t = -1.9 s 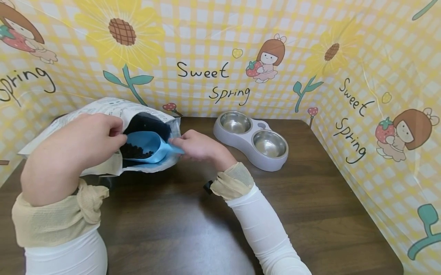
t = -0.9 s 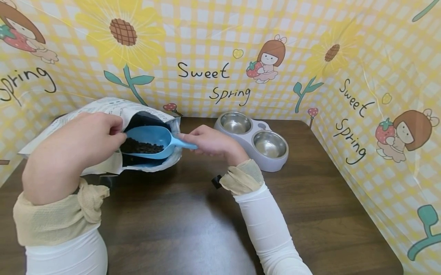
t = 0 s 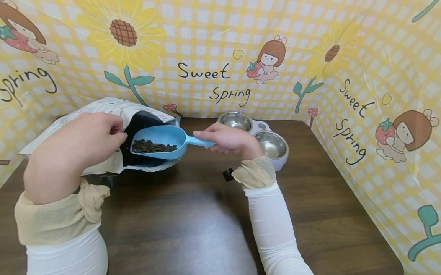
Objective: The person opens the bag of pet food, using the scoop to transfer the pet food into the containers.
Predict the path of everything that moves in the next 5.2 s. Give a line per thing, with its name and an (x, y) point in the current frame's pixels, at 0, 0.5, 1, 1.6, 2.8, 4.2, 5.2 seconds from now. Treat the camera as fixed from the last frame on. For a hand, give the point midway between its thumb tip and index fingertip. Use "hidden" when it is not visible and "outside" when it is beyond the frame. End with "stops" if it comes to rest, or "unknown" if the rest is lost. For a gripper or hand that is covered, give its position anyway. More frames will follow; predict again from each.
blue plastic scoop: (165, 142) (183, 138) (206, 133) (237, 119) (250, 114) (246, 119) (240, 120)
right hand: (195, 142) (214, 138) (236, 136) (258, 128) (263, 125) (259, 129) (250, 129)

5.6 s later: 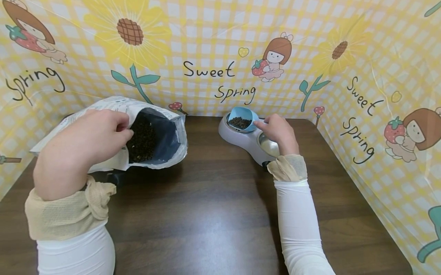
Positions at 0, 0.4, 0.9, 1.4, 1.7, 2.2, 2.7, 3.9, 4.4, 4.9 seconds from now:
blue plastic scoop: (243, 119) (243, 120) (244, 119) (247, 118) (249, 118) (252, 117) (254, 115) (257, 113) stops
right hand: (252, 128) (251, 128) (251, 127) (251, 124) (252, 124) (254, 123) (258, 123) (262, 122) (267, 122) (268, 122)

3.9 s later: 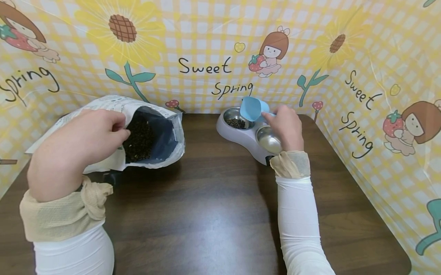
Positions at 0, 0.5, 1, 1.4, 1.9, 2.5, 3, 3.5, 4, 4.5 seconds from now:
blue plastic scoop: (254, 109) (255, 108) (255, 108) (253, 107) (239, 105) (199, 133) (173, 135) (160, 133) (154, 131) (153, 132)
right hand: (259, 119) (264, 118) (265, 118) (264, 118) (256, 117) (233, 133) (205, 139) (179, 144) (168, 144) (165, 145)

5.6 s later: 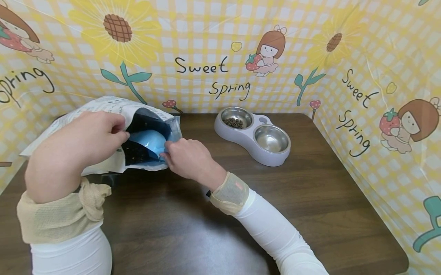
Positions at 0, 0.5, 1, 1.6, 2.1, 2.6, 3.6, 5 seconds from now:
right hand: (161, 154) (162, 151) (162, 154) (162, 155) (161, 156) (163, 153) (171, 147) (178, 141)

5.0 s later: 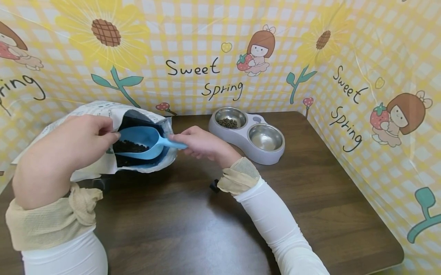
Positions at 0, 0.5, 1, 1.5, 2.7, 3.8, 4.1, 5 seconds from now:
blue plastic scoop: (143, 143) (147, 144) (157, 140) (172, 136) (222, 105) (245, 109) stops
right hand: (171, 143) (175, 142) (188, 137) (205, 133) (247, 114) (258, 116) (258, 118) (256, 119)

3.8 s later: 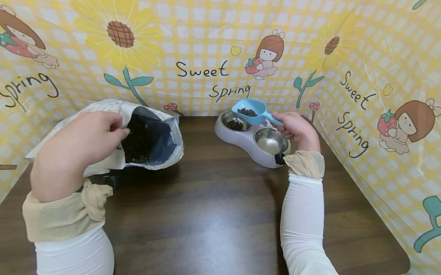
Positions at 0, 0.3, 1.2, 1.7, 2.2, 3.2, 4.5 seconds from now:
right hand: (266, 119) (265, 121) (263, 122) (263, 121) (257, 121) (251, 121) (257, 117)

